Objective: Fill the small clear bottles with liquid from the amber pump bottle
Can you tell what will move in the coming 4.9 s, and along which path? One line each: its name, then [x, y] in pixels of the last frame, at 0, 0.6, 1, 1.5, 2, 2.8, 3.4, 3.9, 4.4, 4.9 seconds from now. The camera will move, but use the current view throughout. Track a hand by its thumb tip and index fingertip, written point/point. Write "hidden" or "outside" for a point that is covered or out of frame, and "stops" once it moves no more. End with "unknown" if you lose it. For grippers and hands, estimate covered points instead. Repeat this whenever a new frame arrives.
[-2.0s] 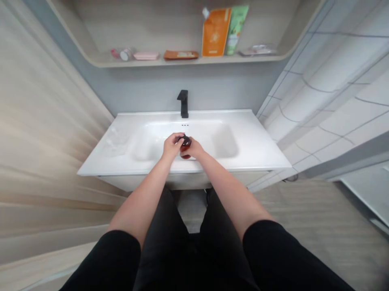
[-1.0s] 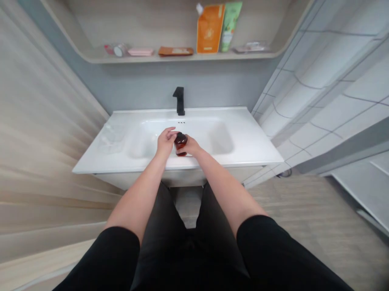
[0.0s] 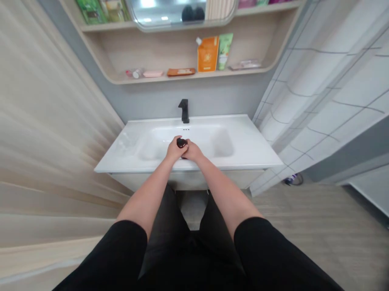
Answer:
amber bottle: [182, 146] [179, 146] [134, 151] [121, 152] [107, 153] stops
small clear bottle: [125, 148] [125, 148] [125, 148] [125, 148] [126, 145] [179, 148] [184, 150] [183, 149] stops
white pump top: hidden hidden hidden hidden [122, 135] [172, 141] [177, 145] stops
black bottle cap: [180, 141] [177, 141] [119, 145] [108, 144] [97, 144] stops
left hand: [187, 146]/[183, 137] [185, 145]/[180, 138] [136, 145]/[127, 139] unknown
right hand: [181, 154]/[183, 145] [180, 154]/[181, 143] [179, 155]/[178, 148] [182, 155]/[180, 154] [183, 155]/[181, 155] [177, 155]/[179, 139] [181, 154]/[181, 144] stops

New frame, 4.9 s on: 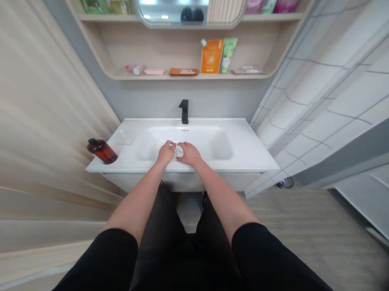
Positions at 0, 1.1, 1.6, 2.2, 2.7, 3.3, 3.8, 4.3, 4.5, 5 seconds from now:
amber bottle: [103, 151] [103, 151] [103, 151] [103, 151] [103, 151] [103, 151] [103, 151] [102, 152] [91, 150] [173, 196]
small clear bottle: [179, 152] [181, 150] [184, 150] [208, 140] [240, 144] [244, 144] [246, 143] [246, 143] [245, 143] [243, 147]
white pump top: [174, 147] [176, 147] [174, 144] [168, 145] [169, 145] [124, 158] [118, 161] stops
black bottle cap: [92, 141] [92, 141] [92, 141] [92, 141] [92, 141] [92, 141] [92, 141] [92, 141] [82, 143] [172, 173]
left hand: [175, 144]/[175, 146] [174, 144]/[175, 146] [172, 143]/[172, 145] [168, 142]/[168, 143] [171, 146]/[168, 144] [130, 157]/[125, 159] [122, 160]/[112, 163] [113, 148]/[95, 147] [110, 148]/[87, 149] [186, 189]/[175, 170]
right hand: [178, 158]/[177, 146] [180, 155]/[181, 144] [188, 153]/[185, 143] [203, 142]/[213, 136] [232, 144]/[245, 141] [235, 142]/[252, 139] [237, 143]/[254, 139] [237, 142]/[255, 139] [236, 142]/[255, 138] [189, 201]/[194, 167]

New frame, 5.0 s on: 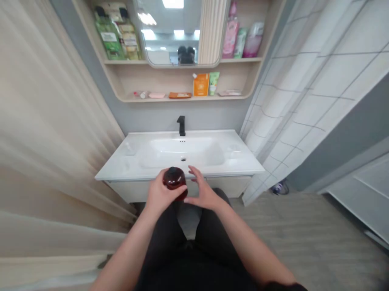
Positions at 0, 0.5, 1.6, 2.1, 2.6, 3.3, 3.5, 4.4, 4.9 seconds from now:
amber bottle: [175, 183] [195, 197] [195, 205] [194, 208] [194, 204] [205, 193] [206, 187] [201, 183] [196, 183]
black bottle cap: [173, 172] [192, 189] [190, 195] [190, 197] [185, 190] [117, 168] [107, 165] [112, 166] [111, 166]
left hand: [184, 186]/[175, 171] [194, 188]/[199, 183] [199, 199]/[198, 187] [198, 202]/[200, 191] [188, 191]/[189, 187] unknown
right hand: [187, 196]/[191, 168] [188, 215]/[190, 185] [185, 224]/[186, 194] [185, 226]/[187, 196] [186, 223]/[189, 193] [198, 204]/[203, 184] [198, 198]/[203, 181] [193, 195]/[198, 176] [188, 198]/[194, 176]

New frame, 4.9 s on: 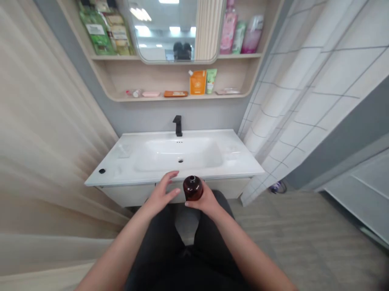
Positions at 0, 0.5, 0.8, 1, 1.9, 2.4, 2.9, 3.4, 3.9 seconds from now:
amber bottle: [193, 188] [183, 176] [171, 165] [166, 158] [168, 156] [169, 157] [170, 157] [175, 158] [174, 159]
small clear bottle: [233, 154] [233, 154] [233, 154] [233, 154] [195, 156] [189, 161] stops
left hand: [178, 187]/[177, 173] [192, 185]/[184, 169] [180, 169]/[172, 158] [174, 161]/[165, 151] [174, 158]/[166, 151] [175, 160]/[168, 152] [175, 161]/[170, 152] [177, 165]/[175, 154] [175, 164]/[175, 153]
right hand: [184, 205]/[190, 180] [175, 193]/[185, 163] [200, 170]/[203, 160] [230, 156]/[241, 151] [193, 162]/[197, 153] [188, 168]/[189, 155] [186, 166]/[189, 155] [186, 167]/[187, 153] [185, 166]/[186, 153]

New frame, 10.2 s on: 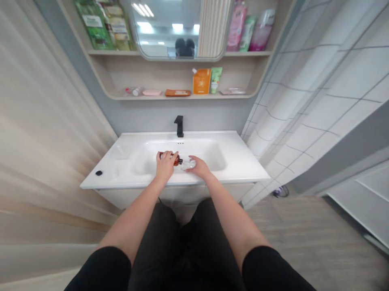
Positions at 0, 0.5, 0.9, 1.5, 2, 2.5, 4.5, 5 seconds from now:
amber bottle: [171, 158] [171, 158] [171, 158] [171, 158] [171, 158] [172, 159] [120, 158] [120, 158]
left hand: [171, 161]/[178, 153] [172, 161]/[179, 153] [172, 161]/[179, 153] [172, 161]/[179, 153] [172, 161]/[179, 153] [175, 163]/[176, 152] [107, 167]/[101, 165] [106, 176]/[99, 176]

